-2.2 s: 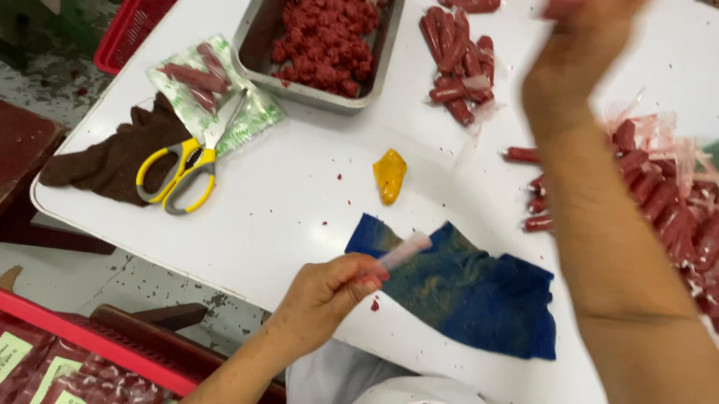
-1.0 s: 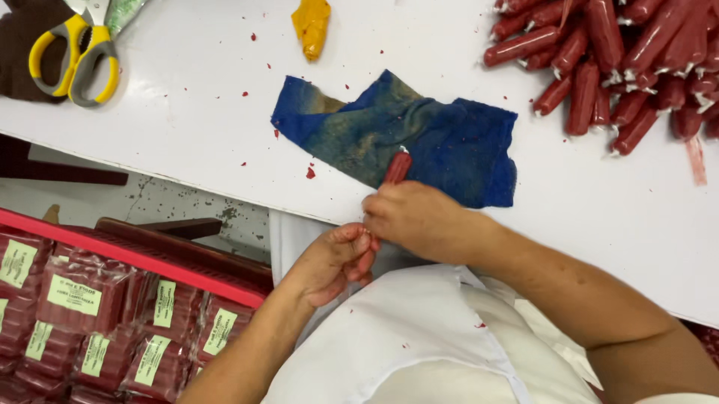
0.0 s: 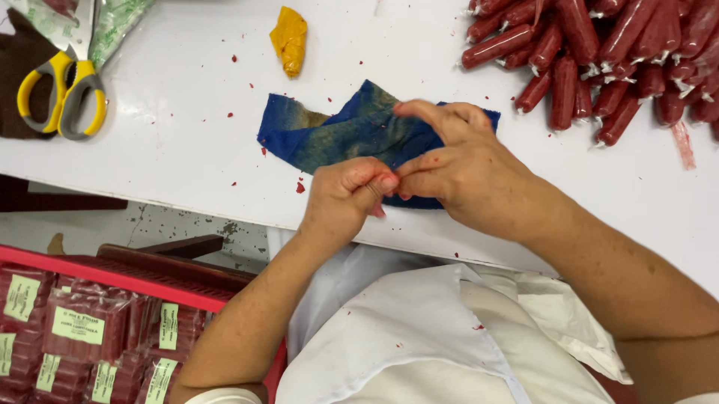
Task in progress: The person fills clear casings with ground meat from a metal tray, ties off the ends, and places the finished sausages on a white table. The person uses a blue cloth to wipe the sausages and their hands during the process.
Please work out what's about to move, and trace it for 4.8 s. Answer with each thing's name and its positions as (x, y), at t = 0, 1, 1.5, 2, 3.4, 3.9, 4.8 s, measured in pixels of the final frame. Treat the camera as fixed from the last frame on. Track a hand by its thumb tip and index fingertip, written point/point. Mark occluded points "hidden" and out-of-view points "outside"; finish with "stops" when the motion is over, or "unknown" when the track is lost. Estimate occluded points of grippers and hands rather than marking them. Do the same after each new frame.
red sausage in clear casing: hidden (421, 163) (525, 47) (514, 60) stops
red sausage in clear casing: hidden hidden outside (413, 108) (293, 111) (178, 62) (418, 259)
left hand: (394, 180)/(390, 195) (441, 111)/(437, 111) outside outside (311, 123)/(310, 60) (194, 72)/(206, 57) (371, 244)/(379, 250)
right hand: (421, 167)/(402, 188) (412, 140)/(418, 135) (548, 9)/outside (420, 25)/(408, 39) (311, 88)/(317, 100) (182, 0)/(183, 30) (415, 250)/(405, 260)

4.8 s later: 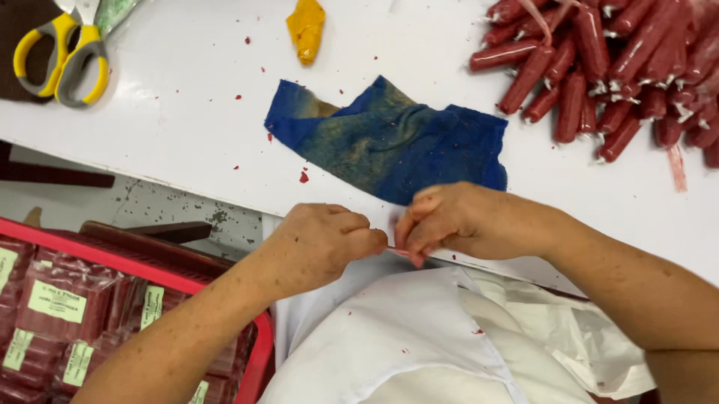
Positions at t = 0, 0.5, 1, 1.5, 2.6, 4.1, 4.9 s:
red sausage in clear casing: (416, 256) (387, 122) (401, 181) (428, 159) hidden hidden hidden
red sausage in clear casing: hidden hidden hidden hidden (349, 60) (412, 141) (400, 294)
stained blue cloth: (393, 144) (393, 144) (393, 144) (393, 144) (391, 158) (388, 145) (388, 145)
left hand: (370, 238)/(376, 245) (415, 157)/(420, 170) (431, 216)/(408, 168) (416, 152)/(415, 130) (319, 29)/(357, 20) (341, 85)/(362, 94) (404, 235)/(398, 237)
right hand: (414, 247)/(404, 255) (413, 137)/(413, 138) (418, 175)/(410, 192) (403, 156)/(425, 131) (449, 106)/(436, 78) (445, 108)/(436, 116) (438, 273)/(436, 273)

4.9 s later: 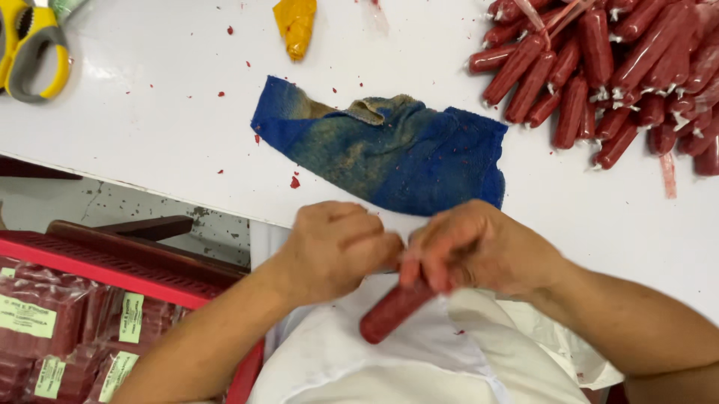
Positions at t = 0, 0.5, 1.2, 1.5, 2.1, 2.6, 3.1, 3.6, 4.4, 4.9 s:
red sausage in clear casing: (395, 310) (382, 112) (429, 180) (449, 162) (540, 7) (555, 24) stops
red sausage in clear casing: outside outside outside outside outside (344, 6) (369, 154) (310, 171) (219, 126) (117, 23)
left hand: (400, 249)/(393, 248) (406, 152)/(398, 180) (441, 200)/(415, 182) (435, 162)/(429, 128) outside outside (364, 169)/(352, 186) (346, 187)/(312, 187) (249, 117)/(266, 86) (135, 6)/outside
right hand: (437, 292)/(434, 289) (405, 148)/(402, 148) (446, 201)/(423, 183) (427, 167)/(459, 137) (532, 41)/(529, 21) (392, 172)/(386, 123) (418, 122)/(408, 49) (345, 149)/(352, 165) (249, 78)/(267, 73) (166, 19)/(139, 30)

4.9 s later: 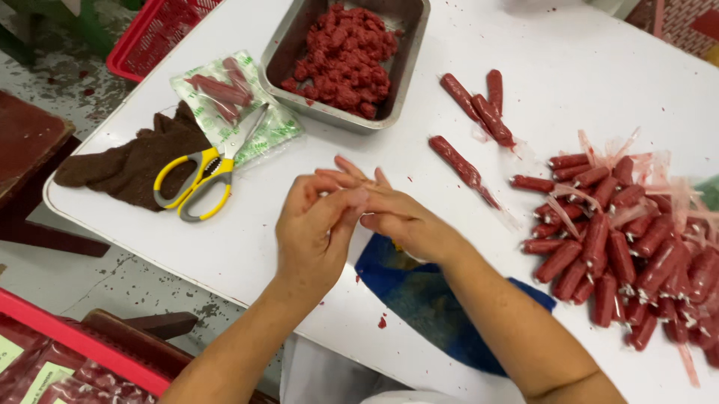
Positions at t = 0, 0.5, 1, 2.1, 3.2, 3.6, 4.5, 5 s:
red sausage in clear casing: (343, 213) (408, 352) outside (523, 338) hidden hidden hidden hidden
red sausage in clear casing: (455, 160) (455, 160) (455, 160) (455, 160) (474, 166) (498, 297) (430, 335) (396, 317)
left hand: (358, 206)/(366, 197) (418, 343)/(427, 311) (454, 393)/(454, 395) (497, 361)/(489, 334) (466, 181)/(464, 176) (487, 307)/(473, 314) (441, 345)/(420, 344) (416, 316)/(400, 334)
right hand: (369, 213)/(332, 208) (464, 314)/(469, 312) outside (492, 336)/(492, 327) (537, 314)/(529, 283) (547, 249)/(529, 225) (452, 306)/(459, 312) (430, 291)/(445, 291)

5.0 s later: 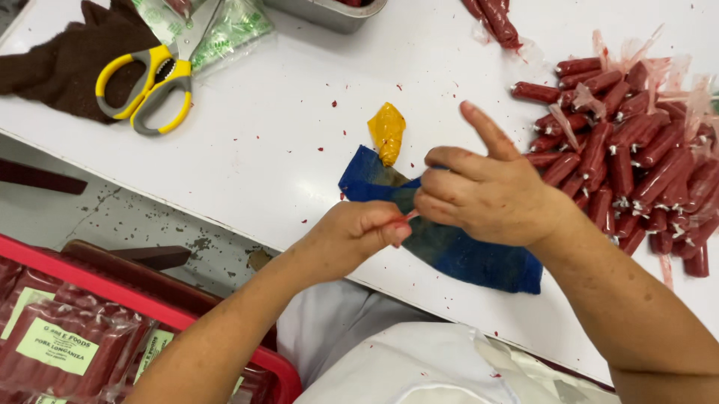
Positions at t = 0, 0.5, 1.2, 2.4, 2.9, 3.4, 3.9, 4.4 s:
red sausage in clear casing: (382, 226) (315, 209) (466, 216) (466, 201) (465, 246) (473, 238) (537, 161) (509, 158)
red sausage in clear casing: hidden hidden hidden hidden hidden hidden (471, 10) (485, 62)
red sausage in clear casing: hidden hidden hidden hidden hidden hidden outside (527, 25)
left hand: (403, 225)/(387, 245) (337, 215)/(355, 208) (471, 209)/(477, 213) (466, 234)/(465, 251) (497, 261)/(470, 243) (511, 224)/(513, 224) (478, 10)/outside (466, 83)/(471, 61)

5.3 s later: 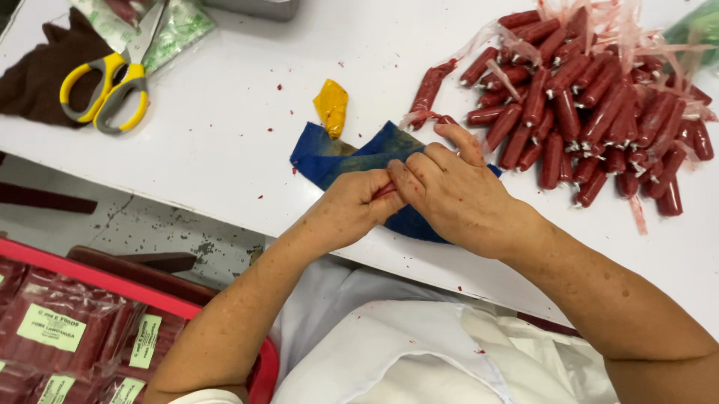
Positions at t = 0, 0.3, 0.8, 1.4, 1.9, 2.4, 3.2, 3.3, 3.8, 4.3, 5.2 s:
red sausage in clear casing: (385, 189) (365, 198) (319, 209) (232, 140) (290, 130) (404, 201) (421, 190) (414, 219) (415, 212) (441, 209) (679, 168)
small crumpled yellow piece: (330, 107) (330, 107) (330, 107) (330, 107) (330, 107) (330, 107) (330, 107) (330, 107) (330, 107) (330, 107) (513, 40)
left hand: (409, 194)/(378, 206) (383, 214)/(381, 138) (332, 228)/(349, 203) (240, 125)/(253, 134) (293, 118)/(303, 144) (359, 266)/(362, 277) (404, 216)/(407, 227) (402, 216)/(403, 223) (425, 230)/(404, 205) (452, 203)/(455, 208) (499, 40)/outside
right hand: (420, 174)/(398, 167) (387, 178)/(382, 193) (367, 162)/(379, 162) outside (352, 121)/(346, 143) (377, 248)/(382, 256) (458, 196)/(442, 220) (444, 208)/(436, 222) (425, 209)/(424, 196) (436, 214)/(415, 178) (651, 165)/(690, 141)

